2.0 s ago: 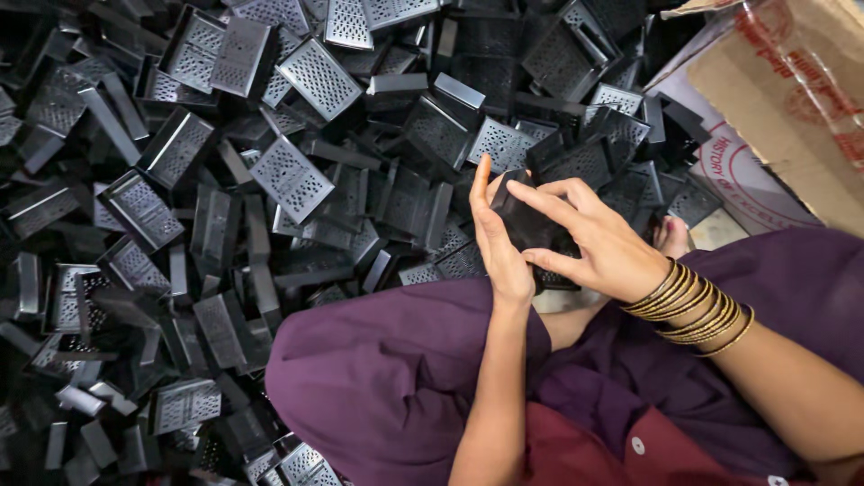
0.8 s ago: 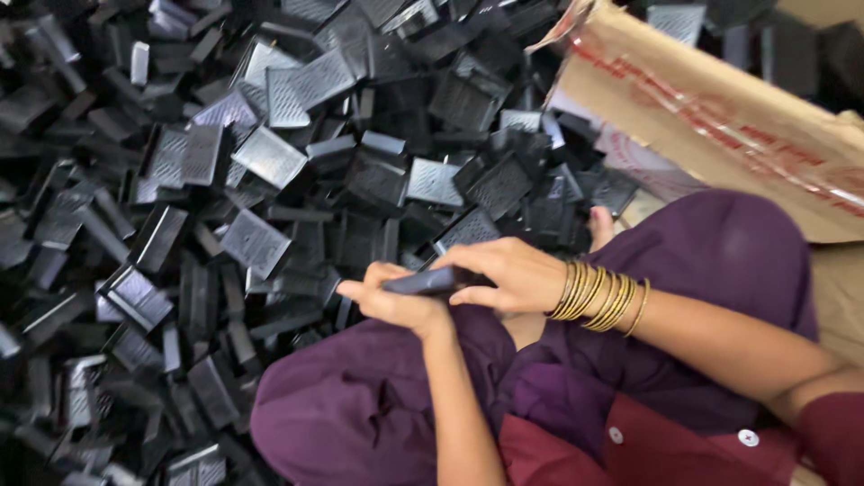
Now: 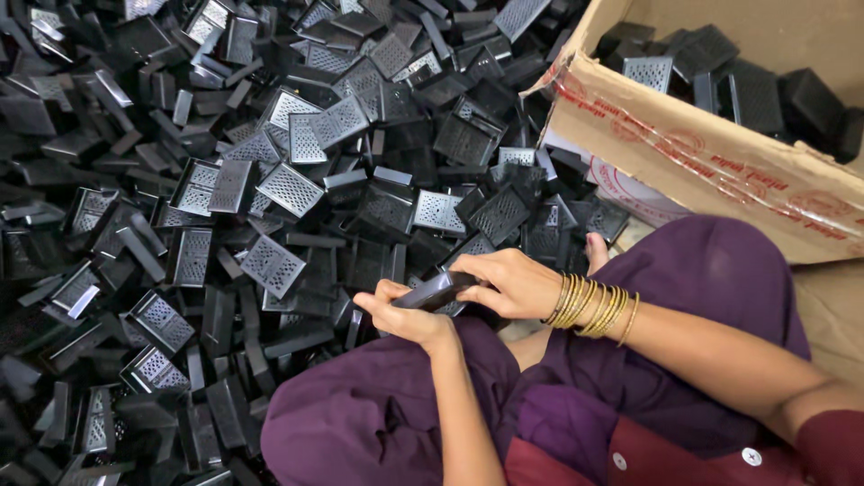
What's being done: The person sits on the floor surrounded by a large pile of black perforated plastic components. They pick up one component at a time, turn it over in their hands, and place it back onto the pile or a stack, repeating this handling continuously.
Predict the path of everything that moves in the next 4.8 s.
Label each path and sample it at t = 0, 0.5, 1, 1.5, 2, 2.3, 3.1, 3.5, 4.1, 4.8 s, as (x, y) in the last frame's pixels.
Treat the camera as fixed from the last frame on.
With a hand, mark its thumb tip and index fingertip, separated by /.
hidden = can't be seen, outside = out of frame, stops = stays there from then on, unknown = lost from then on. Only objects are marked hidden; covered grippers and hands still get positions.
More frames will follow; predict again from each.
black perforated plastic case: (433, 290) outside hidden hidden hidden hidden hidden hidden hidden hidden
black perforated plastic tray: hidden hidden hidden (428, 250) (410, 248) (410, 251) (440, 253) (431, 248) (437, 256) (431, 267)
black perforated plastic cover: hidden hidden hidden (427, 224) (424, 213) (417, 240) (445, 245) (432, 241) (438, 248) (432, 259)
left hand: (356, 299)/(401, 306) (363, 276)/(393, 252) (383, 257)/(398, 249) (415, 238)/(417, 221) (388, 251)/(387, 222) (373, 260)/(381, 218) (394, 258)/(401, 220) (393, 258)/(403, 220) (402, 254)/(414, 216) (361, 281)/(401, 251)
right hand: (463, 299)/(454, 277) (592, 57)/(545, 52) (472, 78)/(457, 68) (443, 245)/(447, 198) (455, 217)/(446, 201) (437, 269)/(435, 231) (454, 289)/(448, 242) (445, 274)/(436, 210) (443, 285)/(423, 213) (451, 287)/(414, 234)

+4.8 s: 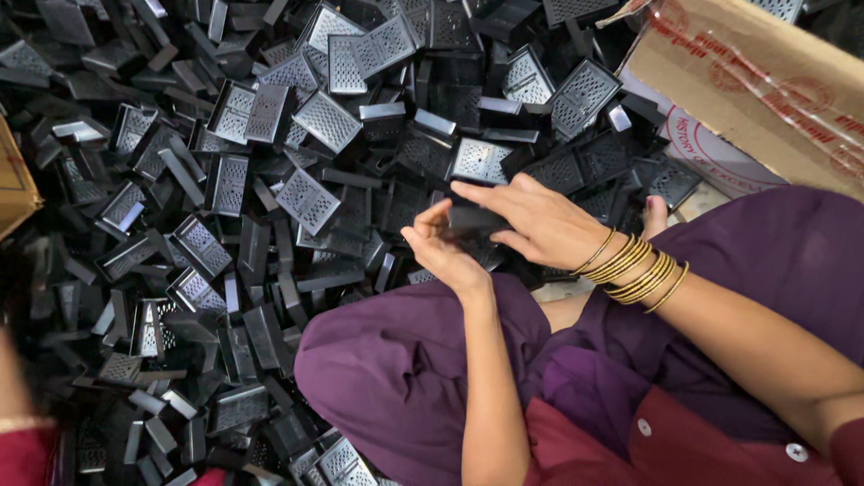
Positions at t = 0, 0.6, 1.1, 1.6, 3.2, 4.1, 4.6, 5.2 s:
black perforated plastic tray: (475, 221) (466, 257) (644, 76) (486, 226) hidden hidden hidden hidden
black perforated plastic cover: (478, 213) (464, 252) (633, 62) (477, 216) hidden hidden hidden hidden
black perforated plastic cover: hidden hidden hidden hidden outside (432, 28) stops
black perforated plastic cover: hidden hidden hidden hidden (479, 27) (548, 134) (539, 200) (524, 177)
left hand: (402, 230)/(444, 202) (387, 258)/(433, 265) (390, 236)/(413, 209) (447, 224)/(453, 243) (440, 214)/(452, 205) (455, 213)/(443, 193) (403, 233)/(396, 226) (432, 221)/(396, 203)
right hand: (496, 244)/(461, 185) (496, 261)/(489, 241) (639, 124)/(642, 94) (512, 227)/(504, 195) (426, 19)/outside (547, 125)/(554, 114) (525, 190)/(527, 171) (524, 167)/(524, 149)

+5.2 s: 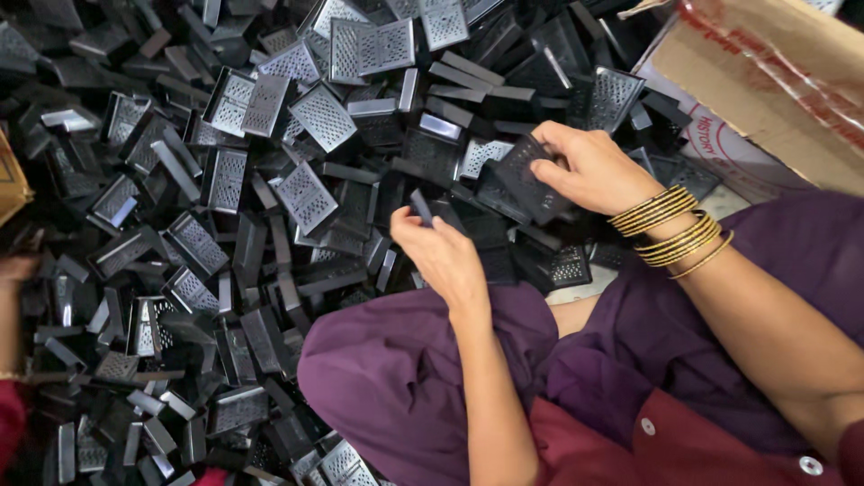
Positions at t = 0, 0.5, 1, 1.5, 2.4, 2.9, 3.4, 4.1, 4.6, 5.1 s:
black perforated plastic cover: (535, 178) (464, 197) (495, 206) (520, 137) (508, 146) (476, 209) (471, 220) (473, 214) (462, 242) (443, 261)
black perforated plastic tray: (424, 211) (444, 219) (465, 226) hidden hidden hidden hidden hidden hidden hidden
black perforated plastic tray: hidden hidden hidden hidden (421, 243) (470, 223) (467, 229) (471, 219) (464, 248) (444, 264)
left hand: (437, 221)/(400, 203) (442, 214)/(432, 183) (456, 207)/(462, 195) (431, 207)/(416, 178) (367, 243)/(378, 189) (420, 218)/(416, 171) (422, 217)/(414, 175) (460, 200)/(413, 176) (387, 260)/(431, 243) (355, 300)/(410, 268)
right hand: (536, 169)/(536, 149) (483, 219)/(464, 186) (494, 231)/(484, 205) (513, 175)/(526, 122) (500, 187)/(502, 115) (470, 248)/(451, 174) (470, 257)/(448, 191) (484, 248)/(459, 171) (487, 248)/(471, 218) (475, 271)/(453, 247)

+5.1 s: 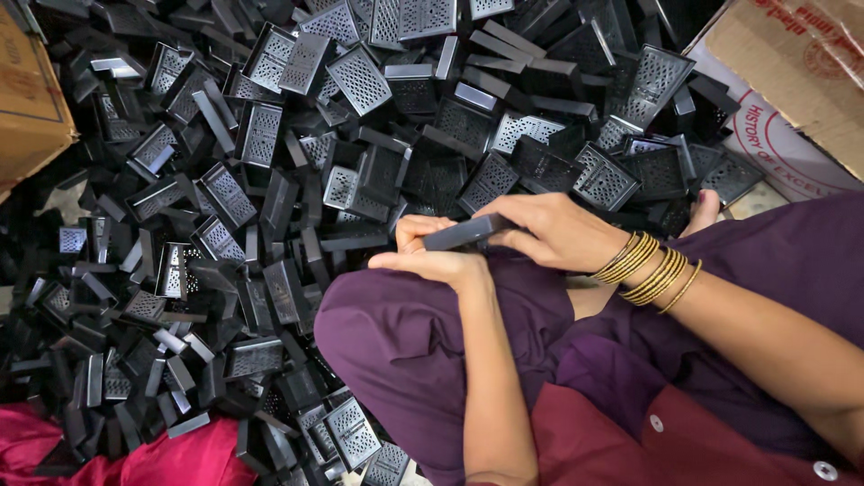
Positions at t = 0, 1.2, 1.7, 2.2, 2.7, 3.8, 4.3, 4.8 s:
black perforated plastic tray: hidden (382, 154) (438, 175) (427, 196) (449, 188) (451, 198) (471, 202) (473, 202)
left hand: (376, 263)/(432, 238) (387, 161)/(366, 143) (418, 196)/(398, 161) (381, 207)/(425, 157) (399, 188)/(438, 145) (402, 194)/(434, 157) (422, 194)/(454, 157) (423, 196)/(455, 162)
right hand: (498, 244)/(478, 218) (603, 134)/(575, 105) (547, 116)/(538, 85) (499, 78)/(509, 53) (485, 114)/(503, 73) (557, 32)/outside (512, 21)/(533, 13) outside

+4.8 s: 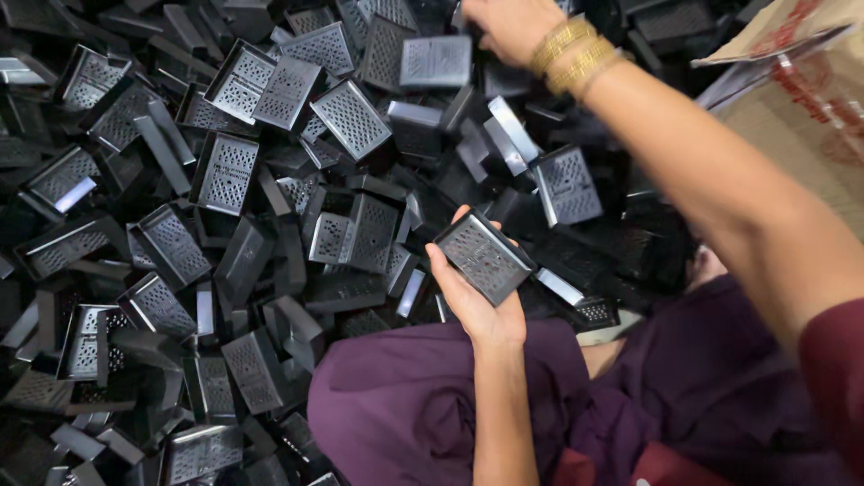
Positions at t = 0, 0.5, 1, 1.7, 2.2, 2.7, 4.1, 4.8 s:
black perforated plastic cover: (466, 16) (532, 236) (545, 242) (525, 248) (531, 253) (526, 254) outside hidden
black perforated plastic tray: (483, 257) (492, 241) (487, 270) (515, 256) (520, 259) (517, 260) outside hidden
left hand: (428, 249)/(462, 211) (482, 224)/(476, 193) (463, 230)/(475, 196) (472, 238)/(487, 188) (488, 243)/(496, 193) (485, 244)/(496, 195) (372, 304)/(413, 251) (482, 225)/(491, 217)
right hand: (467, 33)/(466, 20) (532, 279)/(534, 247) (546, 282)/(546, 217) (533, 293)/(521, 203) (531, 293)/(517, 209) (527, 292)/(513, 212) (816, 127)/(718, 128) (653, 154)/(665, 99)

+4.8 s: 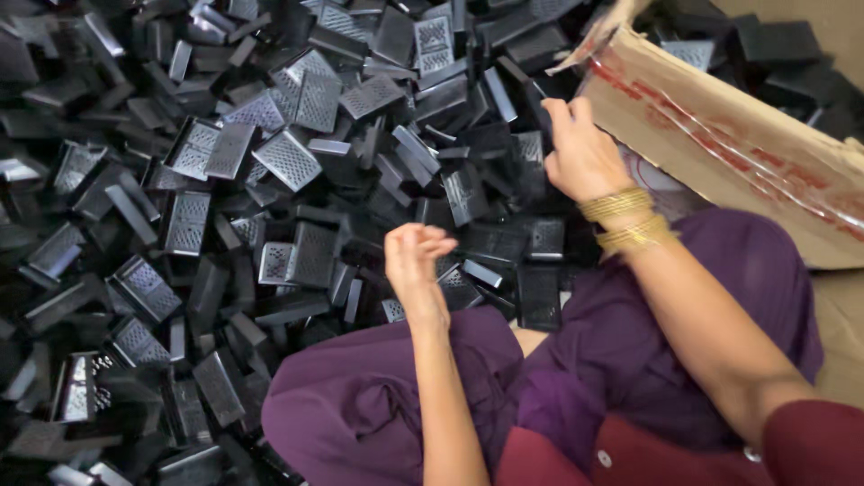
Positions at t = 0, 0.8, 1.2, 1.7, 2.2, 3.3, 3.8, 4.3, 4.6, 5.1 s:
black perforated plastic tray: hidden (473, 228) (466, 214) (419, 248) (441, 249) (444, 242) (423, 291) (413, 280) (682, 23) hidden
black perforated plastic cover: hidden hidden (540, 129) (426, 212) (448, 213) (447, 233) (422, 286) (410, 275) (681, 18) hidden
left hand: (406, 232)/(417, 225) (438, 214)/(432, 199) (497, 235)/(465, 199) (394, 239)/(417, 214) (412, 229)/(415, 192) (419, 232)/(410, 195) (324, 289)/(376, 294) (319, 285)/(375, 288) (284, 348)/(291, 336) (341, 354)/(345, 349)
right hand: (547, 151)/(540, 106) (461, 60)/(453, 36) (537, 124)/(537, 106) (463, 241)/(454, 226) (457, 249)/(460, 218) (446, 268)/(430, 200) (443, 309)/(415, 267) (447, 289)/(440, 268) (622, 136)/(593, 113) (468, 315)/(487, 305)

